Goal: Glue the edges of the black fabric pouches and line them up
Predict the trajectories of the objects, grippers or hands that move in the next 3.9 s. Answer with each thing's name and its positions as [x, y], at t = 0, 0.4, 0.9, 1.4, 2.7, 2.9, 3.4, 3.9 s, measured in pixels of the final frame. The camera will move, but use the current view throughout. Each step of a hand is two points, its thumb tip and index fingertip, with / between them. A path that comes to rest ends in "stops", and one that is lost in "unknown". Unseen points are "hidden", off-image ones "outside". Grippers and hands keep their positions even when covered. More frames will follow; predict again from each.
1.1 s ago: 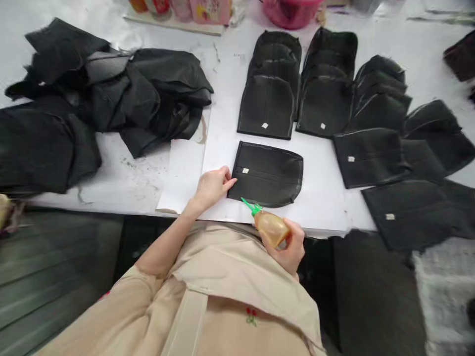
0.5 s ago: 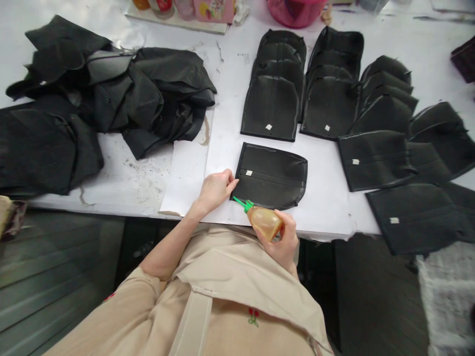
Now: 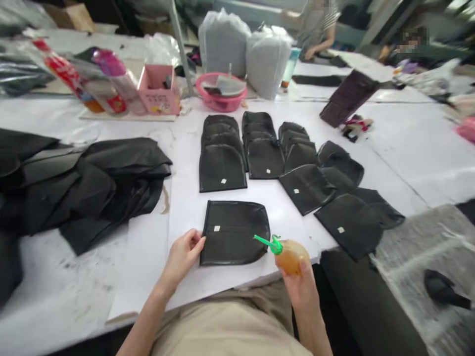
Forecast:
glue bottle with green nozzle: [290, 256] [315, 247] [324, 248] [320, 246] stops
black fabric pouch: [235, 232] [240, 232] [253, 221] [265, 158] [266, 167] [268, 166] [263, 167] [269, 166]
left hand: [209, 236]/[199, 245] [219, 235]/[220, 228] [249, 232]/[248, 212] [275, 172]/[268, 160] [274, 186]/[267, 183] [276, 184]/[271, 179] [277, 188]/[274, 173] [282, 189]/[279, 185]
right hand: [300, 255]/[290, 245] [327, 246]/[317, 241] [339, 249]/[320, 238] [335, 249]/[319, 241] [332, 249]/[318, 242] stops

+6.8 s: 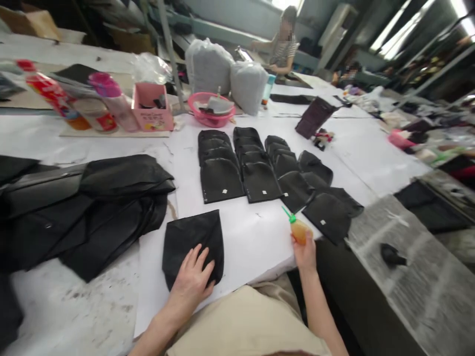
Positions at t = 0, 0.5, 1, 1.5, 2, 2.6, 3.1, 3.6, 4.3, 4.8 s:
glue bottle with green nozzle: [299, 229] [301, 228] [301, 233] [299, 230] [298, 230] [299, 229] [298, 228] [287, 230] [256, 213] [254, 212]
black fabric pouch: [193, 247] [196, 243] [210, 233] [202, 240] [199, 236] [204, 238] [215, 254] [210, 248] [211, 243] [211, 242]
left hand: [209, 273]/[214, 264] [208, 265]/[211, 266] [190, 211]/[198, 208] [200, 209]/[200, 212] [199, 219]/[199, 215] [180, 219]/[183, 218] [214, 210]/[210, 215] [223, 227]/[221, 218] [230, 231]/[223, 212] [235, 242]/[223, 212]
right hand: [307, 229]/[303, 228] [308, 230]/[304, 229] [309, 231]/[304, 228] [306, 231]/[302, 229] [304, 229]/[300, 228] [304, 229]/[301, 228] [305, 229]/[300, 227] [291, 228]/[291, 227] [252, 217]/[260, 204] [250, 216]/[257, 202]

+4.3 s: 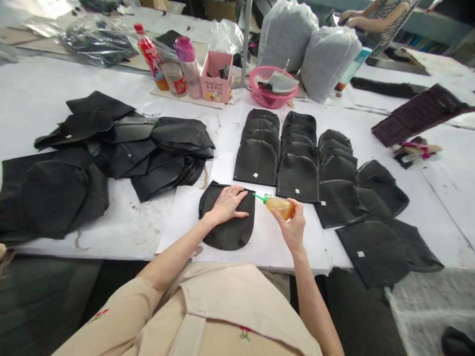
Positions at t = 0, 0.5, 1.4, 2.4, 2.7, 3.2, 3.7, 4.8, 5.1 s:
glue bottle with green nozzle: [279, 207] [277, 205] [280, 213] [281, 233] [281, 237] [282, 245] [281, 251] [276, 259] [280, 261]
left hand: [247, 214]/[247, 194] [248, 225]/[247, 193] [248, 226]/[247, 194] [248, 225]/[247, 193] [247, 230]/[245, 204] [244, 245]/[245, 213] [244, 244]/[245, 213] [239, 241]/[245, 215] [239, 240]/[245, 214]
right hand: [273, 209]/[287, 200] [271, 207]/[284, 197] [273, 215]/[286, 205] [274, 237]/[287, 224] [275, 241]/[287, 229] [276, 249]/[289, 235] [276, 256]/[288, 242] [272, 265]/[285, 250] [276, 267]/[288, 252]

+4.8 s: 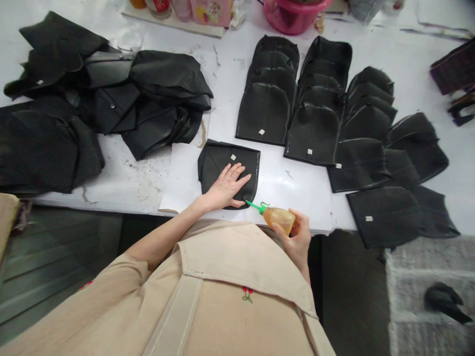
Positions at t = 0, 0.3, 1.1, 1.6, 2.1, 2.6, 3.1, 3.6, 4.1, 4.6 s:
glue bottle with green nozzle: [278, 220] [282, 221] [290, 223] [289, 226] [292, 224] [287, 227] [284, 229] [278, 230] [271, 230] [270, 228]
black fabric pouch: [229, 175] [229, 175] [238, 173] stops
left hand: [242, 202]/[249, 177] [242, 201]/[249, 176] [255, 194]/[258, 171] [251, 197]/[258, 173] [245, 201]/[256, 176] [249, 196]/[256, 174] [255, 193]/[257, 174] [246, 199]/[255, 178] stops
right hand: [274, 224]/[289, 212] [278, 226]/[292, 213] [282, 227]/[301, 219] [279, 230]/[301, 223] [282, 228]/[303, 220] [277, 230]/[298, 223] [275, 232]/[296, 224] [267, 235]/[288, 225] [260, 238]/[282, 225] [258, 235]/[280, 223]

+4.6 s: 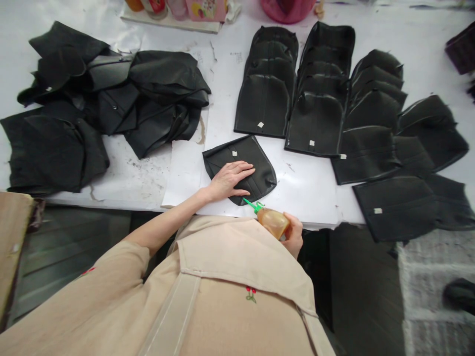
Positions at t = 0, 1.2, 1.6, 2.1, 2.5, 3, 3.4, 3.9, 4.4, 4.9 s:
glue bottle with green nozzle: [272, 222] [296, 233] [299, 237] [294, 236] [290, 236] [285, 236] [283, 237] [284, 235] [276, 235] [267, 229]
black fabric pouch: [240, 170] [248, 177] [252, 180] stops
left hand: [248, 193]/[255, 171] [266, 189]/[262, 172] [265, 196]/[262, 173] [266, 194]/[262, 173] [264, 193]/[260, 172] [264, 195]/[260, 173] [262, 193]/[261, 174] [247, 206]/[248, 192] [246, 208]/[247, 190] [243, 210]/[244, 185]
right hand: [260, 229]/[282, 217] [285, 234]/[310, 230] [285, 236]/[311, 235] unknown

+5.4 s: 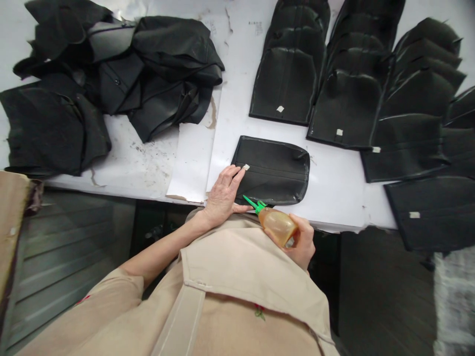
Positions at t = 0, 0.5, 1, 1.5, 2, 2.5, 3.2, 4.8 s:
glue bottle with green nozzle: [277, 224] [267, 218] [262, 216] [279, 225] [296, 222] [350, 224] [350, 226] [364, 251]
black fabric pouch: [270, 170] [271, 171] [271, 171] [270, 173] [268, 176] [269, 173] [257, 164] [324, 130]
left hand: [249, 205]/[247, 169] [243, 202]/[240, 166] [240, 201]/[239, 166] [243, 202]/[240, 167] [234, 173]/[236, 167] [235, 160]/[230, 165] [229, 165]/[215, 156] [314, 156]/[317, 113]
right hand: [264, 232]/[289, 216] [257, 225]/[277, 209] [252, 223]/[270, 204] [267, 231]/[292, 214] [295, 224]/[309, 212] [370, 229]/[356, 219] [372, 231]/[358, 221] [389, 263]/[367, 248]

